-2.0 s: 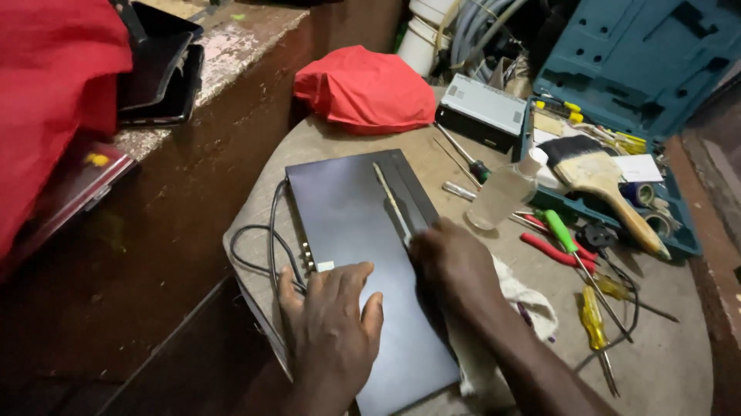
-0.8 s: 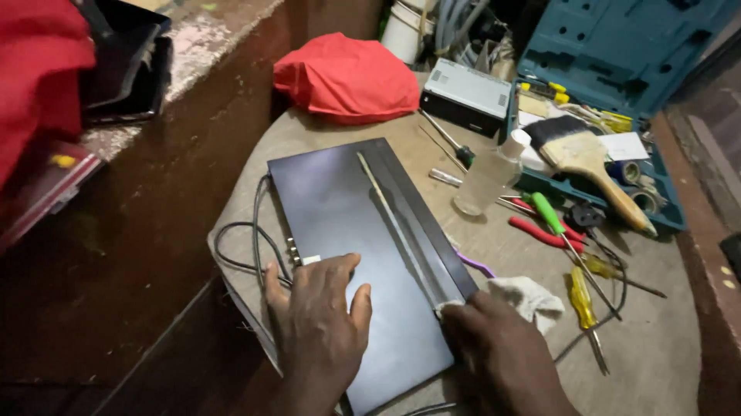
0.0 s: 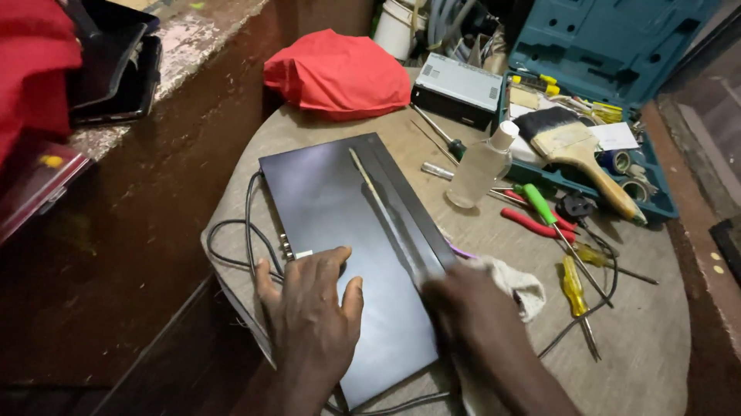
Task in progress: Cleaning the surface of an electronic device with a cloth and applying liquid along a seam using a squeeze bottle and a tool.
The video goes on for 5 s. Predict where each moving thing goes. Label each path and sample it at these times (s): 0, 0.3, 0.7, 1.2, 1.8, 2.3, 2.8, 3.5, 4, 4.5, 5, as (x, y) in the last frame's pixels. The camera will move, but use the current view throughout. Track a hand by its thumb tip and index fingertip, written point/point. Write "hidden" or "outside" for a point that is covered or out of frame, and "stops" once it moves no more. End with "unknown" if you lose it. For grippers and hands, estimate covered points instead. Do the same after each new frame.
white cloth: (507, 289) (493, 287) (506, 300) (495, 290) (496, 295) (509, 296) (512, 293) (526, 322) (527, 309) (523, 306) (517, 309)
left hand: (359, 284)/(349, 254) (358, 285)/(350, 256) (360, 285)/(352, 256) (360, 286)/(350, 256) (357, 287)/(350, 257) (358, 286)/(350, 256) (359, 287)/(350, 256) (357, 286)/(348, 256) (359, 284)/(348, 253) (356, 285)/(343, 252) (335, 215)/(314, 182)
right hand: (430, 300)/(426, 296) (405, 236)/(401, 245) (413, 268)/(412, 267) (406, 255)/(401, 256) (407, 253)/(408, 265) (419, 258)/(418, 275) (427, 284)/(431, 285) (500, 342)/(491, 330) (444, 321)/(441, 313) (425, 287)/(430, 282) (423, 290)/(417, 281)

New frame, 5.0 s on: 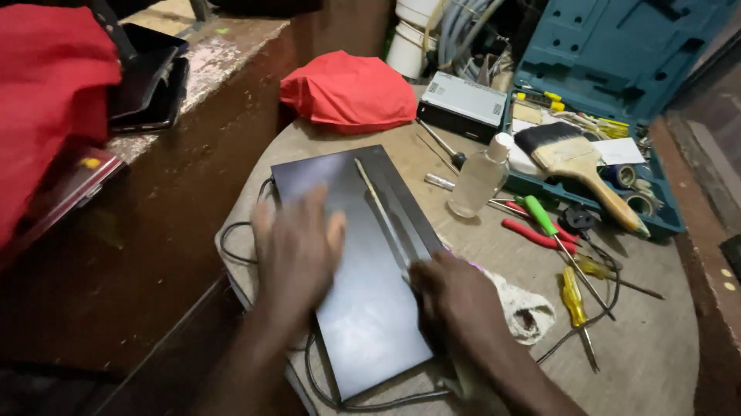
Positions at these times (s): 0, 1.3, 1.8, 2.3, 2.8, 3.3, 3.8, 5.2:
white cloth: (514, 310) (504, 305) (507, 303) (517, 306) (526, 313) (512, 304) (503, 302) (497, 296)
left hand: (340, 213)/(322, 181) (309, 149)/(305, 152) stops
right hand: (423, 288)/(417, 280) (406, 254)/(409, 246) (412, 259)/(413, 246) (418, 278)/(418, 274) (425, 291)/(424, 285) (412, 275)/(419, 277) (393, 244)/(391, 233) (403, 255)/(408, 247)

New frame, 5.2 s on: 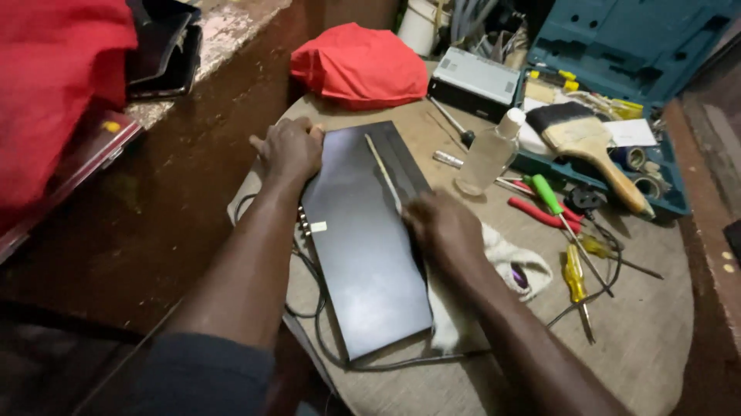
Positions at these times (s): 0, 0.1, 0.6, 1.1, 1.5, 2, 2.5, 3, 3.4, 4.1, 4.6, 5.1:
white cloth: (504, 272) (522, 275) (529, 285) (527, 283) (539, 286) (527, 279) (518, 281) (518, 286) (539, 324) (537, 315) (545, 318) (545, 318)
right hand: (414, 230)/(419, 223) (432, 267)/(438, 262) (435, 275)/(436, 275) (427, 260)/(424, 257) (434, 273)/(432, 265) (428, 262)/(433, 259) (418, 244)/(420, 237) (421, 242)/(421, 238) (542, 301)/(531, 298) (568, 277)/(562, 253) (623, 266)/(613, 256) (610, 256)/(610, 247)

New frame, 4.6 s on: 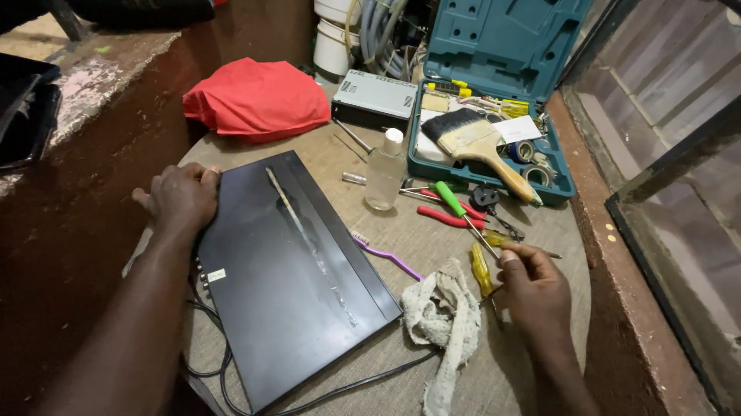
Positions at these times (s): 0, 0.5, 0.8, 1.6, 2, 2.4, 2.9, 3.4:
long green-handled screwdriver: (464, 216) (464, 216) (464, 216) (464, 216) (464, 216) (485, 185) (526, 204) (501, 253)
yellow-handled screwdriver: (483, 277) (483, 277) (467, 261) (477, 274) (477, 274) (477, 274) (477, 274) hidden
right hand: (505, 257)/(498, 249) (495, 250)/(497, 240) (471, 259)/(474, 243) (497, 237)/(489, 244) (484, 208)/(483, 206) (480, 192)/(479, 173) (536, 204)/(526, 198) (508, 250)/(508, 236)

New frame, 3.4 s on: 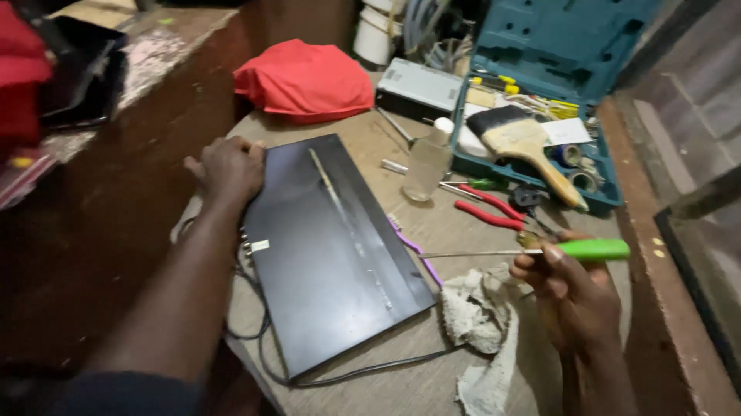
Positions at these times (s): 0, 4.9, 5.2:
long green-handled screwdriver: (542, 252) (469, 375) (470, 381)
left hand: (256, 144)/(250, 151) (455, 374)/(460, 339) (453, 375)/(458, 336)
right hand: (551, 249)/(552, 235) outside/(497, 397) (511, 414)/(497, 389)

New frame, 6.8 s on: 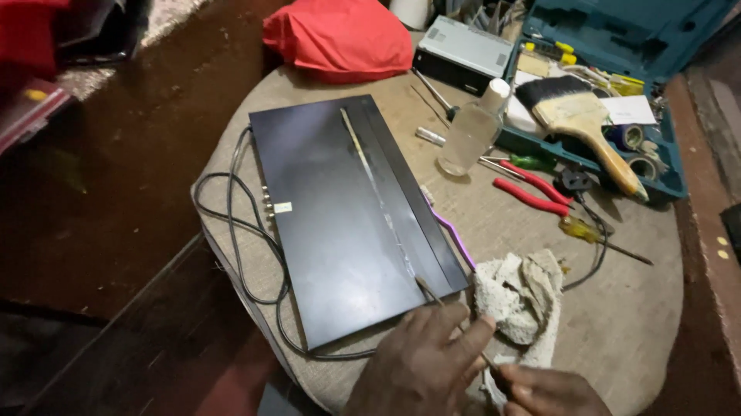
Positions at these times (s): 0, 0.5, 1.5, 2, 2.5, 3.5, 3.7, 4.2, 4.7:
left hand: (479, 366)/(488, 324) (474, 360)/(486, 319) (471, 356)/(486, 315) (470, 358)/(483, 315) (467, 356)/(478, 316) (468, 357)/(483, 318) (463, 354)/(479, 314) stops
right hand: (526, 397)/(509, 370) (510, 400)/(501, 364) (523, 407)/(510, 366) (513, 405)/(506, 361) (513, 407)/(504, 365) (508, 407)/(502, 368) (507, 406)/(500, 364) (509, 381)/(496, 348) (513, 377)/(505, 341)

